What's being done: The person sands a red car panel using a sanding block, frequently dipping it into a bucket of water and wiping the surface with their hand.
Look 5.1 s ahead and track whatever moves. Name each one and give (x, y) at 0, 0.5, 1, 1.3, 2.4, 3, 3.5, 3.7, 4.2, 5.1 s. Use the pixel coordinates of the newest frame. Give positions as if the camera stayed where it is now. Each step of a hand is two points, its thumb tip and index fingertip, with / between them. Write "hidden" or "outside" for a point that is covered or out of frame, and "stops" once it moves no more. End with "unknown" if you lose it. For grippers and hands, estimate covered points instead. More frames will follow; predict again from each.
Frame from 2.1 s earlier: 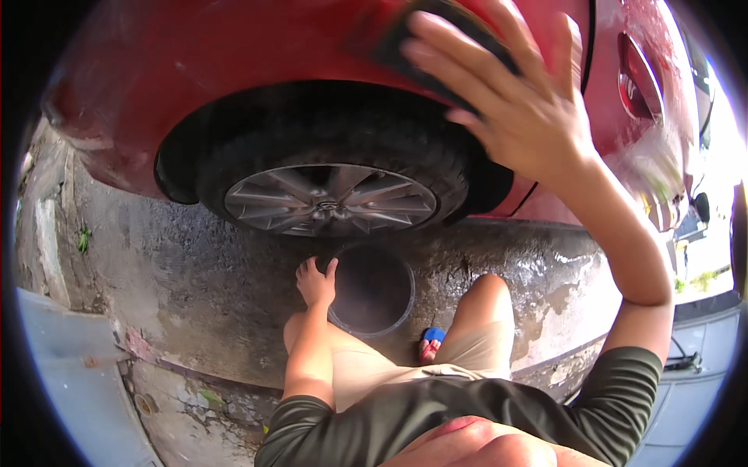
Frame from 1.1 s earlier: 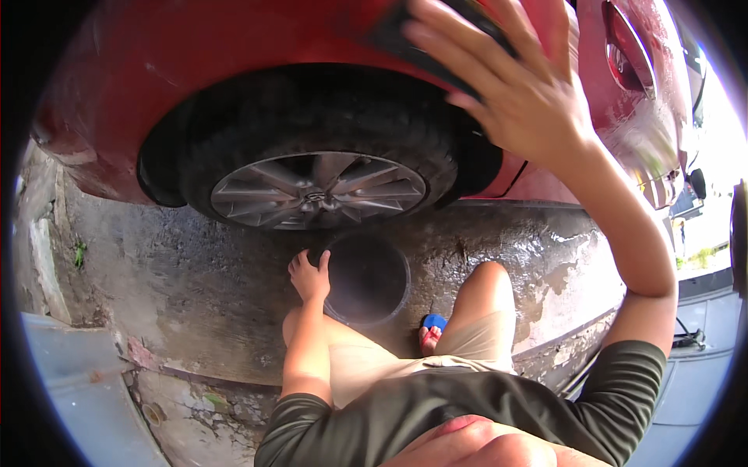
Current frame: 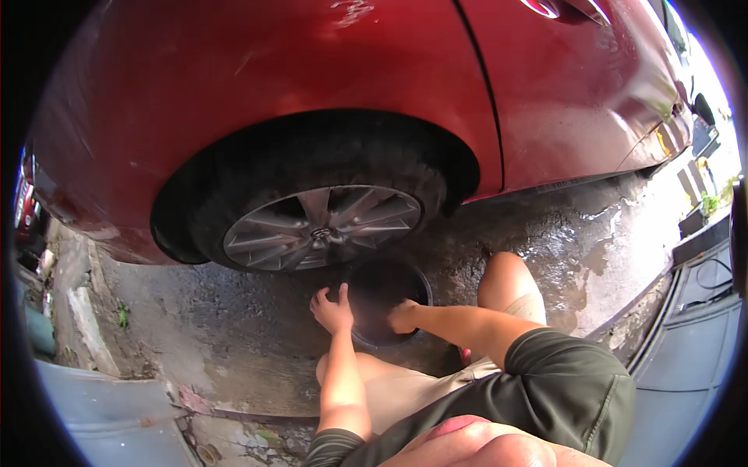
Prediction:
sanding block wrapped in dark sandpaper: (393, 197) (411, 250) (403, 283) hidden hidden hidden hidden hidden (360, 260) (409, 20)
left hand: (347, 286)/(329, 290) (344, 283)/(328, 286) (565, 81)/(550, 27) (564, 12)/outside (501, 249)/(504, 217) (402, 408)/(408, 392) (391, 403)/(381, 380) (393, 412)/(380, 386) (393, 416)/(379, 391) (399, 403)/(388, 382)
right hand: (399, 329)/(390, 323) (409, 250)/(395, 228) (411, 296)/(404, 283) (413, 305)/(405, 292) (413, 311)/(405, 293) (415, 314)/(407, 298) (407, 317)/(401, 301) (386, 320)/(382, 306) (371, 277)/(362, 254) (411, 61)/outside

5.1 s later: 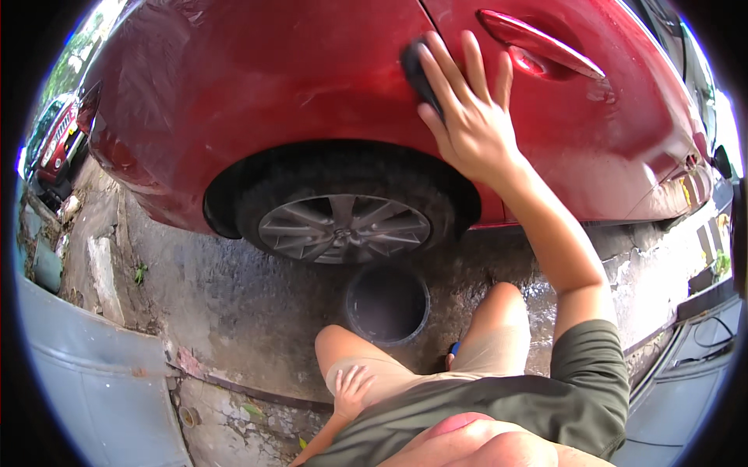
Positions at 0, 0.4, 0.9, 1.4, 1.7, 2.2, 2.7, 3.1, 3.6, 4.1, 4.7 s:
sanding block wrapped in dark sandpaper: (423, 75) (434, 95) (382, 316) (397, 318) (399, 331) (397, 322) hidden hidden hidden hidden hidden
left hand: (380, 401)/(373, 379) (383, 400)/(375, 380) (378, 323)/(371, 312) (388, 312)/(389, 312) (387, 323)/(390, 322) (377, 338)/(373, 335) (387, 387)/(381, 372) (398, 382)/(391, 370) (382, 370)/(342, 350) (363, 311)/(355, 316) (357, 319)/(349, 321)
right hand: (422, 108)/(424, 52) (436, 147)/(425, 90) (387, 314)/(386, 311) (407, 316)/(407, 300) (410, 349)/(389, 325) (402, 327)/(393, 314) (399, 326)/(396, 317) (403, 323)/(404, 316) (400, 324)/(400, 315) (407, 329)/(406, 321) (403, 339)/(399, 328)

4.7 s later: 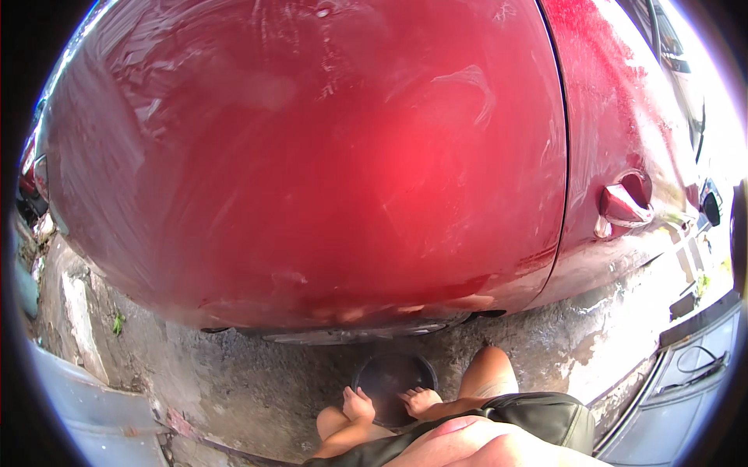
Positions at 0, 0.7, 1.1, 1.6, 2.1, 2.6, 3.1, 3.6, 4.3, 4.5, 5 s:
sanding block wrapped in dark sandpaper: hidden hidden (409, 402) (400, 404) (413, 396) (345, 423) (431, 335) (516, 232) (522, 271) (303, 19) (521, 259)
left hand: (360, 389)/(351, 391) (360, 378)/(349, 378) (368, 420)/(341, 402) outside/(296, 456) outside/(278, 455) outside/(265, 466) unknown
right hand: (406, 406)/(401, 395) (408, 397)/(409, 397) (415, 401)/(405, 390) (402, 408)/(406, 390) (388, 398)/(395, 388) (356, 426)/(363, 414) (405, 353)/(465, 330) (420, 218)/(509, 208) (491, 221)/(541, 244) (268, 66)/(382, 27) (462, 196)/(525, 209)

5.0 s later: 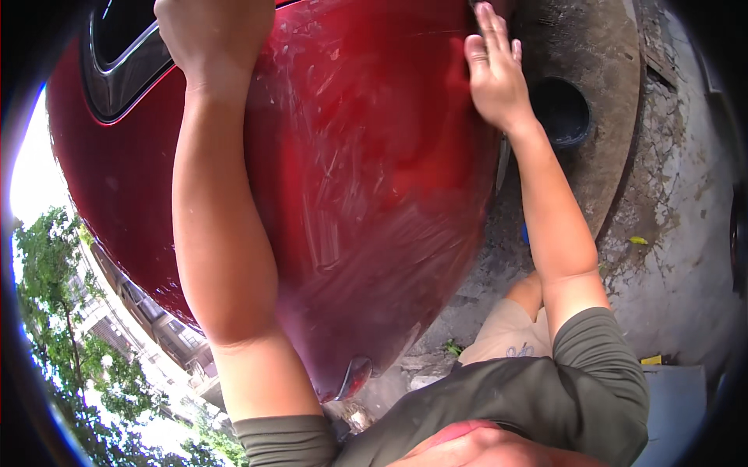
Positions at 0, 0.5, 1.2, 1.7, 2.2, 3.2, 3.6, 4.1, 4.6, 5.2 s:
sanding block wrapped in dark sandpaper: (480, 23) (354, 25) (342, 198) (550, 102) (548, 122) outside (489, 4) (391, 113) (367, 166) (378, 34)
right hand: (445, 45)/(450, 9) (355, 91)/(356, 26) (355, 234)/(333, 165) (558, 104)/(552, 91) (545, 121)/(538, 124) (481, 16)/outside (478, 10)/outside (398, 169)/(401, 101) (382, 206)/(373, 141) (362, 94)/(379, 22)

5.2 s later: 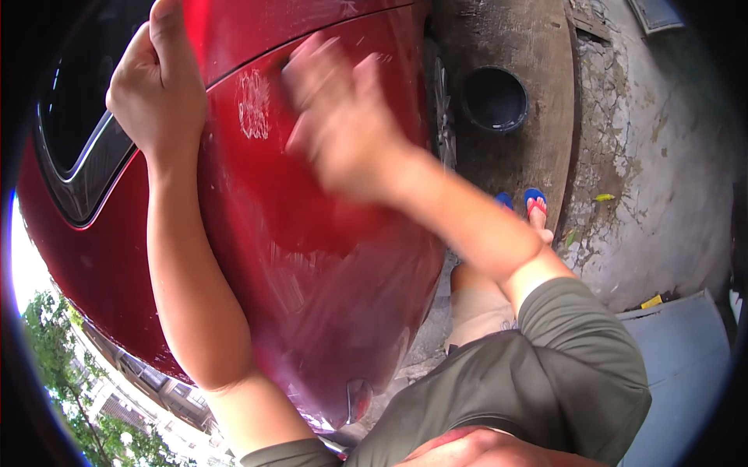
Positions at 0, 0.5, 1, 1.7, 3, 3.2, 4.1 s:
sanding block wrapped in dark sandpaper: (302, 79) (338, 52) (366, 81) (404, 45) (373, 187) (395, 51) (357, 156)
left hand: outside/(178, 58) (162, 4)/(176, 70) (181, 1)/(185, 68) outside/(193, 54) outside/(197, 54) outside/(205, 40) outside/(184, 60)
right hand: (299, 140)/(300, 67) (328, 108)/(335, 46) (352, 131)/(361, 76) (394, 53)/(399, 22) (345, 226)/(370, 143) (356, 89)/(396, 33) (333, 243)/(351, 141)

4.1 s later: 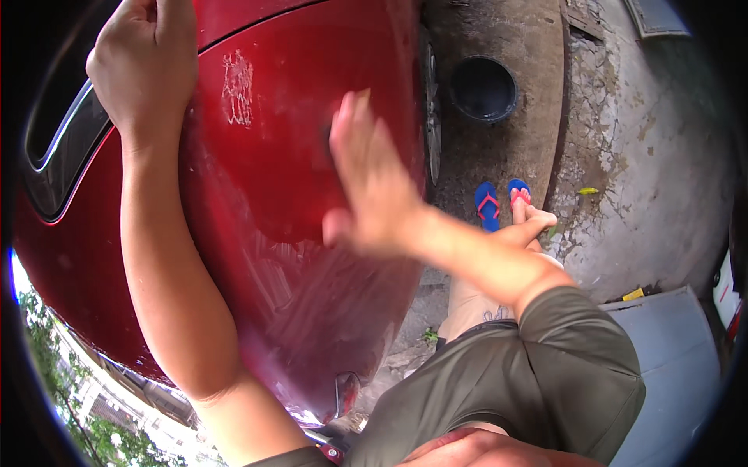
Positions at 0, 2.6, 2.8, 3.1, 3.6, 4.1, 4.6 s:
sanding block wrapped in dark sandpaper: (348, 134) (290, 81) (365, 62) (371, 47) (353, 92) (401, 2) (493, 84)
right hand: (318, 232)/(343, 118) (279, 229)/(275, 125) (300, 175)/(325, 78) (330, 109)/(361, 26) (341, 195)/(340, 105) (397, 17)/outside (493, 87)/(497, 71)

